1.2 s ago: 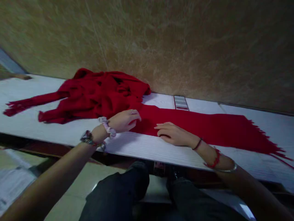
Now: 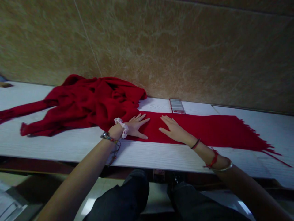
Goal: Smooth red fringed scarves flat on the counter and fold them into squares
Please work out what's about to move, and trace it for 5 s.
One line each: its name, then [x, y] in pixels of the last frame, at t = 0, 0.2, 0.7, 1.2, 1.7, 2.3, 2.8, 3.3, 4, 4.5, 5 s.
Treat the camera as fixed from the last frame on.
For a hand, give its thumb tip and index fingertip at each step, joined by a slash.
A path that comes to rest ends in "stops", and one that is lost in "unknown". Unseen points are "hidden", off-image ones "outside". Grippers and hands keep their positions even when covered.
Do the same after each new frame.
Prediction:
red fringed scarf: [155, 127] [153, 127] [152, 127] [156, 127] [160, 126] [165, 128] [165, 127] [164, 127] [164, 128] [168, 127] [167, 126]
left hand: [148, 139]/[149, 119] [145, 141]/[147, 119] [142, 140]/[145, 121] [151, 122]/[150, 115] [154, 118]/[153, 112] unknown
right hand: [158, 130]/[159, 119] [157, 135]/[158, 122] [157, 139]/[158, 124] [160, 129]/[160, 120] [166, 127]/[167, 117] [192, 121]/[194, 115] [192, 119]/[196, 113] [193, 120]/[197, 115] [174, 139]/[172, 129] [183, 140]/[173, 136] [177, 139]/[176, 141]

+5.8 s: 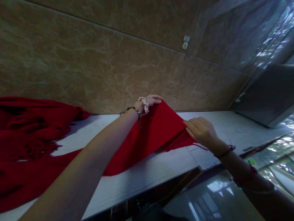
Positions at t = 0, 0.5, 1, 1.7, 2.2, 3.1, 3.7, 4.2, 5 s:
red fringed scarf: [138, 144] [148, 149] [135, 145] [98, 152] [100, 150] [98, 148] [98, 147] [95, 152] [93, 153]
left hand: [160, 103]/[164, 100] [177, 117]/[176, 115] [176, 144]/[174, 132] [133, 158]/[137, 139] unknown
right hand: [186, 125]/[183, 126] [196, 138]/[189, 135] [179, 132]/[176, 126] [146, 137]/[145, 129] [155, 136]/[153, 130] [153, 142]/[147, 138] [152, 158]/[145, 146] [153, 157]/[147, 146] [150, 146]/[144, 143]

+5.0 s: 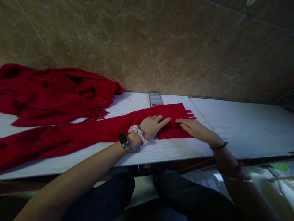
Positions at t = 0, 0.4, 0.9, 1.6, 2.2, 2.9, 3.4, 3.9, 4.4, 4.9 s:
red fringed scarf: [131, 122] [133, 120] [132, 121] [132, 119] [133, 124] [132, 126] [131, 125] [149, 124] [148, 122] [145, 123]
left hand: [158, 125]/[168, 119] [154, 131]/[160, 131] [157, 133]/[167, 131] [160, 136]/[164, 132] [169, 131]/[168, 118] [171, 133]/[164, 116] [167, 130]/[160, 116] [135, 133]/[141, 120] [127, 115]/[131, 115] [124, 124]/[134, 119]
right hand: [180, 125]/[173, 121] [183, 130]/[174, 126] [184, 133]/[175, 128] [184, 131]/[181, 131] [181, 121]/[178, 114] [185, 114]/[183, 110] [172, 120]/[170, 113] [194, 118]/[190, 112] [172, 121]/[168, 114] [163, 135]/[154, 127]

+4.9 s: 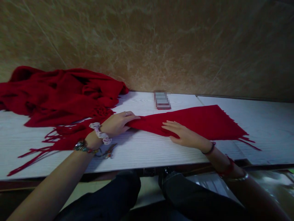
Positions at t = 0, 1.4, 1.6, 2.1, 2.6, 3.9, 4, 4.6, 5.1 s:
red fringed scarf: [152, 123] [158, 118] [160, 119] [160, 119] [159, 119] [165, 125] [166, 125] [162, 125] [147, 122]
left hand: [129, 124]/[140, 120] [146, 114]/[150, 111] [152, 130]/[156, 116] [149, 121]/[153, 109] [149, 119]/[151, 105] [160, 139]/[162, 131] [159, 140]/[163, 133] [148, 136]/[156, 125] [88, 117]/[104, 108]
right hand: [171, 136]/[161, 127] [178, 128]/[174, 129] [181, 123]/[177, 122] [177, 129]/[171, 121] [176, 130]/[171, 124] [186, 142]/[177, 138] [186, 143]/[176, 138] [178, 140]/[173, 130] [164, 134]/[159, 124]

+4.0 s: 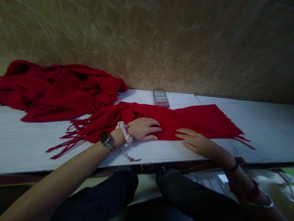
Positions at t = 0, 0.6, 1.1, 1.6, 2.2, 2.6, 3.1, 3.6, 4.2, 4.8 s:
red fringed scarf: [164, 123] [160, 124] [146, 120] [142, 122] [144, 122] [149, 120] [143, 122] [136, 123] stops
left hand: [157, 138]/[161, 131] [146, 133]/[154, 123] [86, 113]/[102, 104] [58, 100]/[70, 101] [122, 125]/[133, 120] [139, 126]/[146, 120] [98, 124]/[116, 119] [58, 110]/[63, 106] [32, 136]/[67, 127] [52, 125]/[73, 121]
right hand: [183, 141]/[174, 136] [176, 138]/[171, 128] [162, 132]/[158, 122] [162, 131]/[158, 122] [160, 139]/[153, 130] [160, 139]/[154, 130] [160, 137]/[154, 131] [161, 138]/[155, 131] [161, 138]/[154, 131] [150, 135]/[137, 134]

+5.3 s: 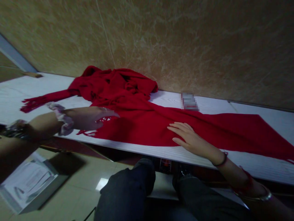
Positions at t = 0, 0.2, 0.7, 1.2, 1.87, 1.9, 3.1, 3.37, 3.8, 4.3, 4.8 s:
red fringed scarf: [163, 125] [164, 124] [168, 127] [174, 126] [177, 126] [177, 126] [178, 124] [178, 125] [179, 126] [177, 127] [175, 125]
left hand: [112, 120]/[118, 112] [137, 128]/[142, 119] [142, 124]/[146, 117] [145, 124]/[151, 118] [155, 126]/[162, 121] [156, 126]/[162, 120] [158, 113]/[163, 113] [159, 115]/[162, 115] [152, 119]/[157, 118] [161, 138]/[166, 129] [155, 122]/[160, 116]
right hand: [173, 140]/[166, 130] [170, 144]/[164, 131] [189, 140]/[182, 129] [203, 135]/[199, 121] [206, 135]/[203, 124] [205, 134]/[203, 123] [211, 126]/[206, 124] [212, 128]/[207, 127] [221, 130]/[212, 129] [208, 141]/[200, 136] [208, 144]/[198, 140]

